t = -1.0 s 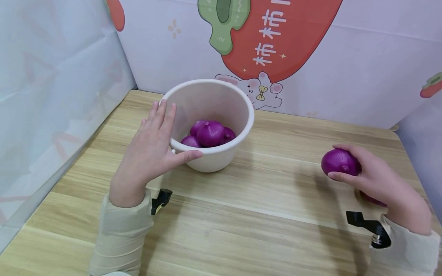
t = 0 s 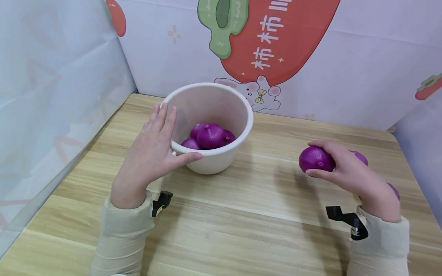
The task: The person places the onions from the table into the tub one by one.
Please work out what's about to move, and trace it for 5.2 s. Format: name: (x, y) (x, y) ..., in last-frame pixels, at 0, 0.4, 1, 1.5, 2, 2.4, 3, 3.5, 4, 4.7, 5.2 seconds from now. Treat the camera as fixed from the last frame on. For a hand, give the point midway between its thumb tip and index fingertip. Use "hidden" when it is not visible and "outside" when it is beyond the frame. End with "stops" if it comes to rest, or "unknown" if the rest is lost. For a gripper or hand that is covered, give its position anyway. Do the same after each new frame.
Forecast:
purple onion: (316, 161) (311, 160) (303, 155) (297, 150) (291, 148) (287, 143) (283, 141) (281, 137) (279, 131) (267, 124) (254, 119)
right hand: (310, 159) (304, 157) (296, 152) (289, 149) (282, 147) (279, 143) (274, 140) (272, 137) (270, 132) (259, 125) (244, 121)

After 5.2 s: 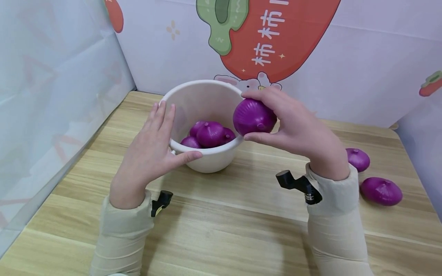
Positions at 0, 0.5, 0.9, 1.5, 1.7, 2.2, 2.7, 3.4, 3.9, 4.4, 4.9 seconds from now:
purple onion: (254, 117) (239, 118) (230, 120) (224, 124) (208, 129) stops
right hand: (245, 120) (227, 120) (221, 122) (219, 123) (221, 122) (228, 123) (246, 123) (276, 127) (292, 133) (318, 134) (343, 134)

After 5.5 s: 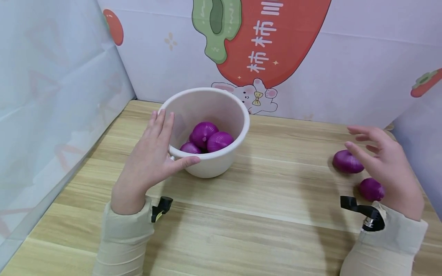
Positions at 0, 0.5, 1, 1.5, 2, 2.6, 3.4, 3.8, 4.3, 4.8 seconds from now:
right hand: (350, 137) (355, 139) (353, 143) (346, 149) (340, 155) (339, 159) (337, 160) (338, 159) (340, 157) (344, 154)

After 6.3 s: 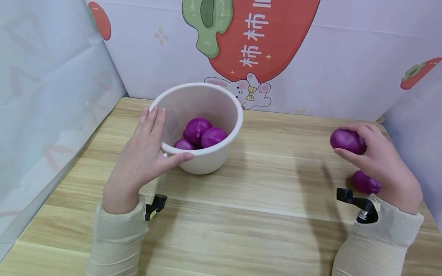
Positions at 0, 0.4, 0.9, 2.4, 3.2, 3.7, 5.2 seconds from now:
purple onion: (348, 141) (345, 141) (339, 140) (309, 142) (291, 138) (279, 134) (223, 110)
right hand: (341, 140) (339, 140) (331, 140) (299, 146) (281, 144) (269, 140) (212, 116)

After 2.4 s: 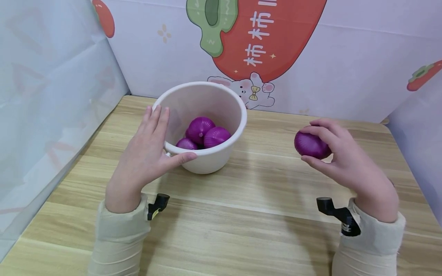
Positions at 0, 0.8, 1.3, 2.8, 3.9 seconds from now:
purple onion: (314, 143) (295, 139) (283, 135) (227, 110) (218, 111)
right hand: (303, 148) (286, 145) (273, 141) (217, 116) (220, 116)

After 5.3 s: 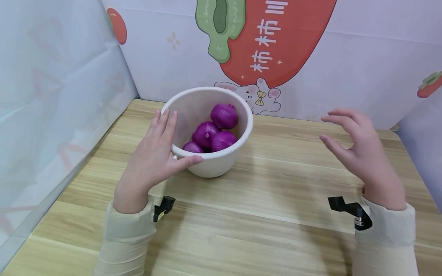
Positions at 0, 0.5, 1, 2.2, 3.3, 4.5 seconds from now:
right hand: (324, 129) (348, 137) (383, 147) (373, 178) (368, 186) (368, 180)

